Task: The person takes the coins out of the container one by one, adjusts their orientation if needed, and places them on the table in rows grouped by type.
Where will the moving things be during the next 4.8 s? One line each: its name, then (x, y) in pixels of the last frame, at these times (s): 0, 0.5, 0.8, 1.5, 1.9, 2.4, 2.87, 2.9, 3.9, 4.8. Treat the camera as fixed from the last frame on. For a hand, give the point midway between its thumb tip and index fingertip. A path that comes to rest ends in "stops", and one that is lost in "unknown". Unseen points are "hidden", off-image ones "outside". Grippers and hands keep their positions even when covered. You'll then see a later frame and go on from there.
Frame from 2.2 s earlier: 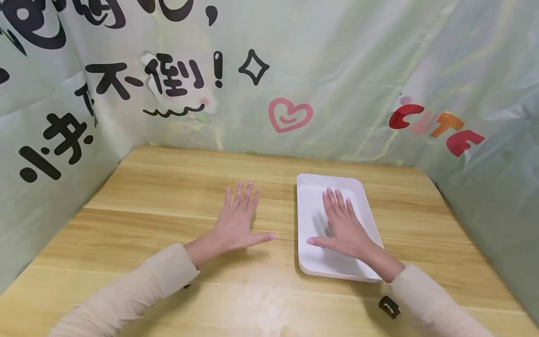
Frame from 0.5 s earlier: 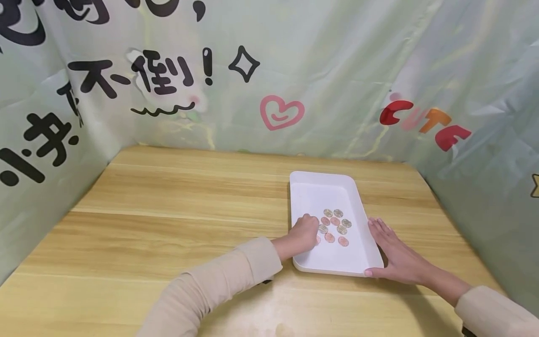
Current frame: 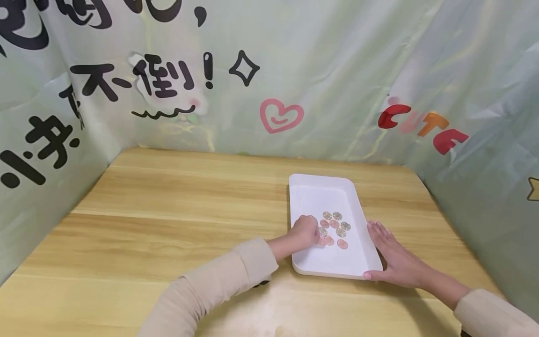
copper coin: (321, 242) (306, 219) (279, 214) stops
left hand: (321, 241) (306, 220) (280, 216) (277, 220) (276, 213) (319, 209) (329, 227) (329, 228) (326, 233) (337, 237)

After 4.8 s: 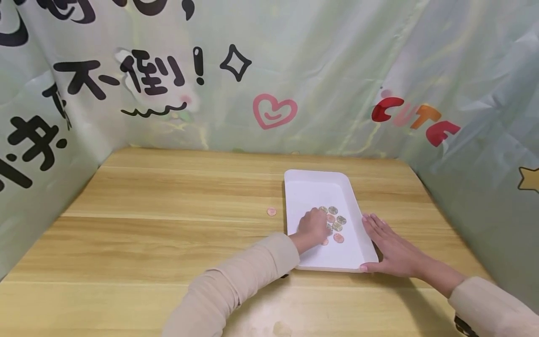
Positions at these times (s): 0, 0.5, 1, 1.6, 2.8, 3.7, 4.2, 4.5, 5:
silver coin: hidden hidden (324, 224) (298, 210) (273, 229) stops
left hand: (332, 232) (333, 229) (325, 222) (300, 211) (272, 231) (297, 210) (334, 227) (335, 234) (329, 239)

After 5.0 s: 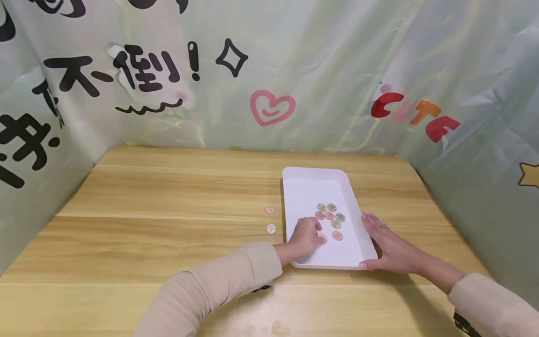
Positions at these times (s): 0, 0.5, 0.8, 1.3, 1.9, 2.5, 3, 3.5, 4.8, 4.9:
copper coin: (323, 239) (323, 237) (323, 236) (320, 224) (284, 205) (255, 209) stops
left hand: (327, 237) (328, 239) (326, 234) (320, 222) (287, 206) (256, 210) (256, 211) (256, 210) (318, 206) (321, 207)

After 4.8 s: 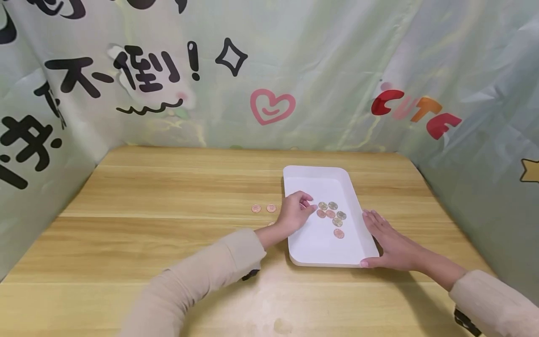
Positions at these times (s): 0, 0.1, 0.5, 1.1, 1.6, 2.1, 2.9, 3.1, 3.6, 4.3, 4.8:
copper coin: (321, 213) (321, 213) (321, 213) (322, 213) (324, 213) (325, 204) (301, 212) (290, 212) (263, 208) (238, 208) (239, 208)
left hand: (318, 204) (321, 206) (326, 207) (323, 212) (325, 210) (328, 203) (302, 212) (291, 213) (263, 208) (239, 208) (240, 209)

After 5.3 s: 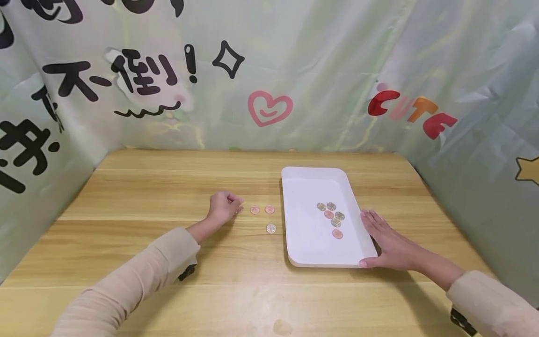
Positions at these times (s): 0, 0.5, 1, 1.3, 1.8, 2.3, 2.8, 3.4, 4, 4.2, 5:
silver coin: (321, 206) (321, 206) (321, 206) (321, 206) (321, 206) (321, 206) (321, 206) (322, 207) (327, 206) (331, 201) (317, 194)
left hand: (244, 204) (266, 197) (296, 187) (319, 178) (338, 170) (341, 170) (333, 196) (326, 206) (329, 201) (332, 198) (318, 193)

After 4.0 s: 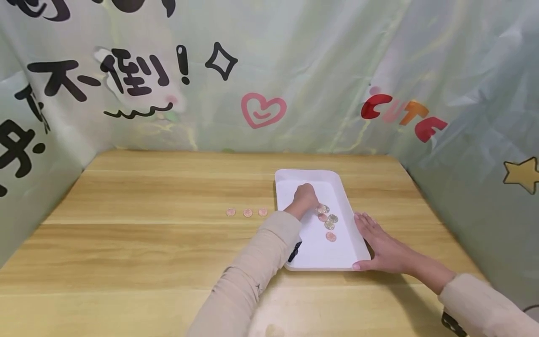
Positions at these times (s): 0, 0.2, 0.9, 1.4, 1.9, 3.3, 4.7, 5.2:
silver coin: (321, 209) (324, 204) (310, 197) (287, 199) (260, 209) (250, 232) stops
left hand: (322, 203) (325, 200) (311, 196) (289, 198) (261, 211) (254, 223) (337, 221) (336, 224)

